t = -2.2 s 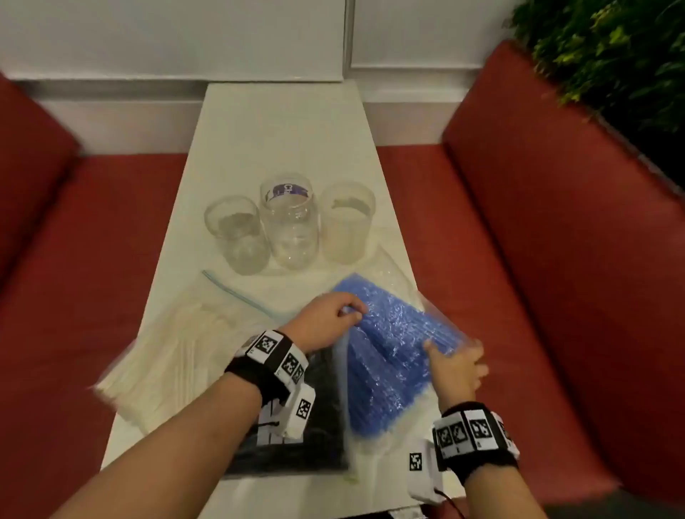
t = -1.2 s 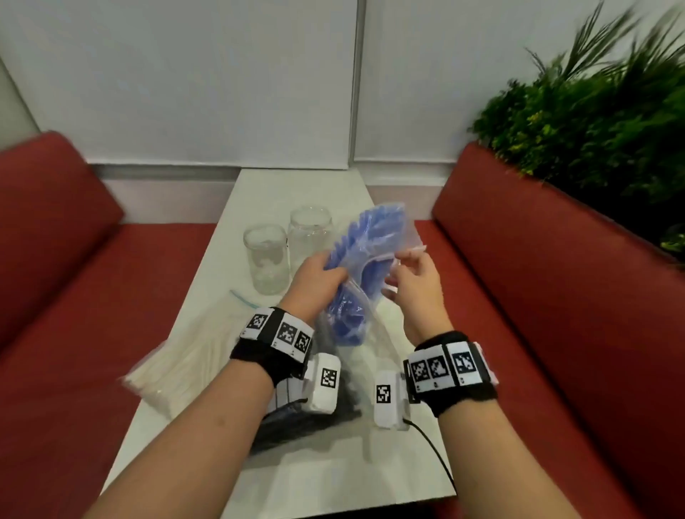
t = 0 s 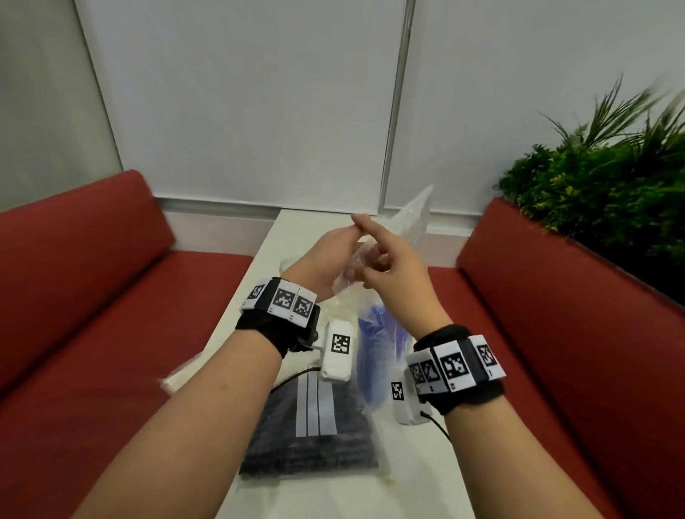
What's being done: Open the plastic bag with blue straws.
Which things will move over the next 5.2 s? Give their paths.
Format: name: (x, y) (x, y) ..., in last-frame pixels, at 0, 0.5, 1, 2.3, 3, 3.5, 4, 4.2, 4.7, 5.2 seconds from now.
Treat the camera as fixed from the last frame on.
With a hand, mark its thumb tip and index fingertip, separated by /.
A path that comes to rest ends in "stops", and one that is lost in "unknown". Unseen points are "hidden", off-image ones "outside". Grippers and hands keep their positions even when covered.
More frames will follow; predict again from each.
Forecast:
clear plastic bag of blue straws: (379, 332) (373, 325) (373, 324) (382, 320) (361, 310) (378, 299) (357, 276) (353, 280) (360, 309) (361, 315)
left hand: (371, 225)/(387, 241) (348, 241)/(349, 233) (338, 237)/(349, 241) (300, 178)/(309, 183) (355, 220)/(346, 222) (383, 232)/(362, 224) (359, 221)/(367, 229) (325, 222)/(338, 232) (344, 260)/(357, 258) (333, 254)/(339, 275)
right hand: (356, 271)/(357, 216) (367, 227)/(370, 230) (351, 224)/(343, 230) (511, 220)/(504, 193) (447, 175)/(432, 169) (420, 170)/(414, 153) (386, 243)/(376, 248) (391, 248)/(372, 245) (381, 254)/(368, 254) (395, 252)/(380, 272)

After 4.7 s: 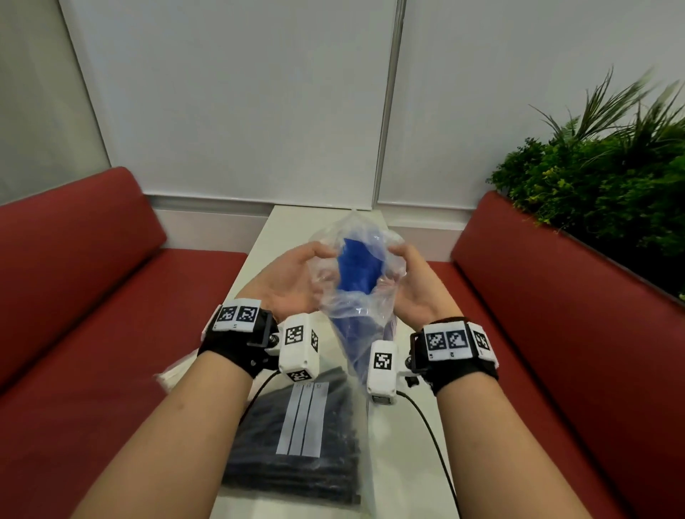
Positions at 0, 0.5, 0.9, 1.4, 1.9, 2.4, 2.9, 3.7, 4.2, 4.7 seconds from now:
clear plastic bag of blue straws: (359, 305) (359, 311) (362, 326) (364, 320) (367, 315) (369, 322) (368, 323) stops
left hand: (342, 256)/(355, 254) (330, 250)/(337, 271) (363, 261)/(371, 265) (350, 253)/(355, 266) (351, 266)/(360, 267) (348, 294)/(355, 293) (376, 307)/(371, 295) (353, 279)/(373, 288) (348, 260)/(330, 256) (342, 260)/(347, 271)
right hand: (379, 249)/(365, 250) (392, 248)/(378, 267) (368, 254)/(358, 268) (375, 249)/(371, 268) (390, 281)/(381, 287) (384, 315)/(394, 288) (371, 331)/(387, 279) (380, 296)/(379, 289) (378, 262)/(378, 269) (385, 259)/(365, 270)

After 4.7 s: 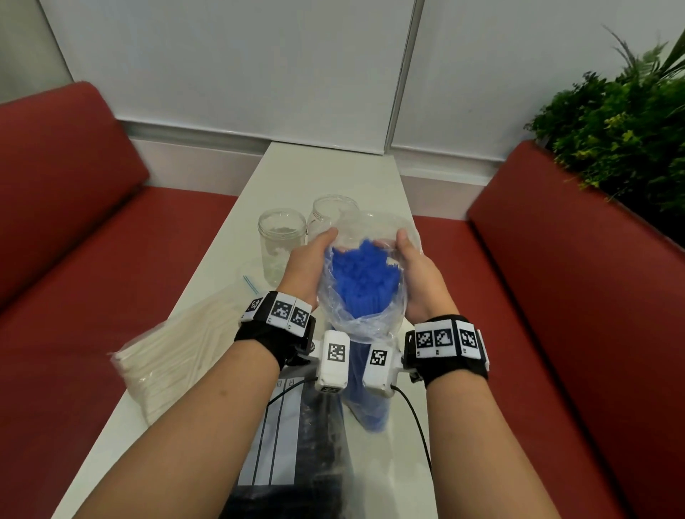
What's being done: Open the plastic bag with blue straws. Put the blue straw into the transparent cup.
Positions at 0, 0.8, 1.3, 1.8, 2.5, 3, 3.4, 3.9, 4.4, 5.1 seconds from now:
clear plastic bag of blue straws: (364, 319) (363, 328) (370, 339) (373, 340) (393, 323) (388, 319) (380, 325) (369, 325) stops
left hand: (340, 231)/(347, 243) (341, 247)/(339, 271) (339, 266)/(338, 285) (340, 303)/(348, 286) (367, 273)/(357, 280) (363, 263)/(379, 274) (351, 304)/(366, 276) (340, 295)/(353, 276) (337, 284)/(350, 271) (331, 292)/(344, 275)
right hand: (398, 232)/(370, 245) (390, 256)/(383, 264) (410, 290)/(400, 289) (417, 313)/(428, 270) (454, 293)/(451, 312) (445, 281)/(441, 287) (420, 317)/(439, 270) (383, 331)/(419, 262) (388, 273)/(392, 266) (392, 278)/(396, 268)

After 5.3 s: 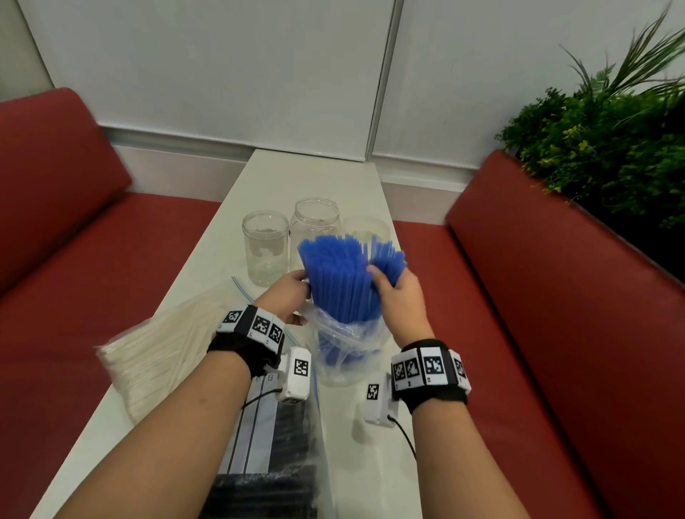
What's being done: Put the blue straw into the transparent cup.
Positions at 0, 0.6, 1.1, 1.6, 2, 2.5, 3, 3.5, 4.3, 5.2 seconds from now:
bunch of blue straws: (389, 272) (394, 259) (389, 247) (401, 237) (429, 113) (379, 173) (359, 223) (376, 236) stops
single blue straw: hidden (349, 232) (294, 235) (294, 235) (294, 235) (294, 235) (294, 235) (294, 235) (310, 176) (363, 214)
left hand: (308, 293)/(322, 277) (309, 292)/(324, 279) (309, 291)/(323, 275) (307, 291)/(323, 273) (302, 288)/(320, 276) (303, 278)/(320, 275) (303, 280)/(320, 278) (307, 282)/(323, 282) stops
right hand: (371, 266)/(369, 263) (387, 236)/(388, 231) (380, 219)/(382, 215) (399, 203)/(401, 199) (433, 100)/(442, 94) (382, 162)/(386, 158) (364, 195)/(370, 185) (376, 172)/(375, 167) (353, 216)/(347, 202) (356, 285)/(361, 280)

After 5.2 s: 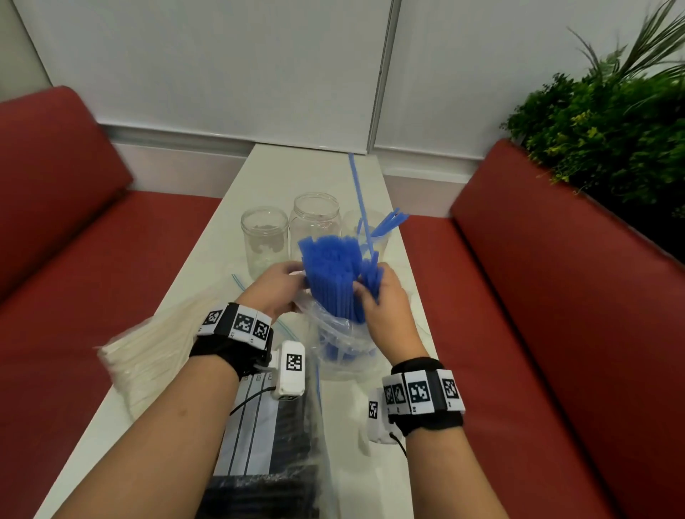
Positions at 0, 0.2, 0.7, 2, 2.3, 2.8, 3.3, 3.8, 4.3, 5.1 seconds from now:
single blue straw: (362, 209) (382, 200) (407, 199) (401, 245) (390, 257) (402, 243) (425, 225) (449, 174) outside hidden
bunch of blue straws: hidden hidden hidden hidden (373, 282) (383, 278) (397, 276) (391, 268) (438, 104) (362, 226)
left hand: (307, 281)/(319, 273) (308, 279)/(316, 281) (321, 274)/(331, 287) (321, 272)/(329, 287) (320, 271)/(325, 288) (316, 273)/(321, 288) (320, 272)/(323, 289) (313, 277)/(321, 294) (318, 274)/(326, 290) (314, 276)/(324, 286)
right hand: (356, 282)/(361, 276) (357, 270)/(365, 266) (369, 264)/(375, 260) (361, 258)/(367, 244) (357, 285)/(368, 258) (364, 276)/(366, 273) (374, 273)/(378, 270) (375, 226)/(375, 251) (431, 43)/(436, 74) (364, 168)/(370, 161)

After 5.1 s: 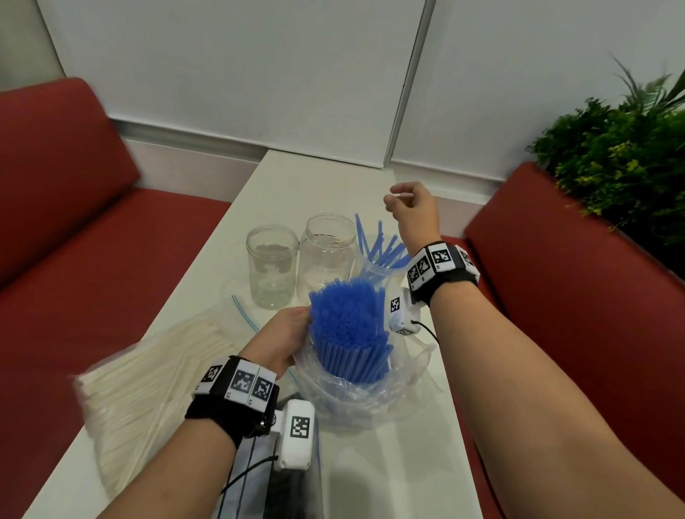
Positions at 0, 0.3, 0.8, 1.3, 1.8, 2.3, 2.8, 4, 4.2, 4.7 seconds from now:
bunch of blue straws: hidden hidden (391, 351) (420, 331) (407, 336) (480, 131) (381, 259) hidden hidden hidden
bunch of blue straws: hidden hidden hidden hidden hidden hidden hidden (388, 340) (403, 325) (406, 332)
left hand: (323, 315)/(334, 327) (319, 320)/(330, 330) (333, 313)/(338, 330) (325, 315)/(329, 330) (321, 318)/(322, 335) (328, 312)/(335, 328) (329, 309)/(337, 324) (319, 315)/(327, 325) stops
right hand: (388, 195)/(395, 187) (417, 209)/(409, 183) (372, 364)/(380, 321) (401, 314)/(398, 308) (405, 304)/(400, 306) (484, 86)/(493, 78) (398, 194)/(410, 180) (368, 347)/(371, 315) (388, 321)/(395, 293) (386, 326)/(385, 313)

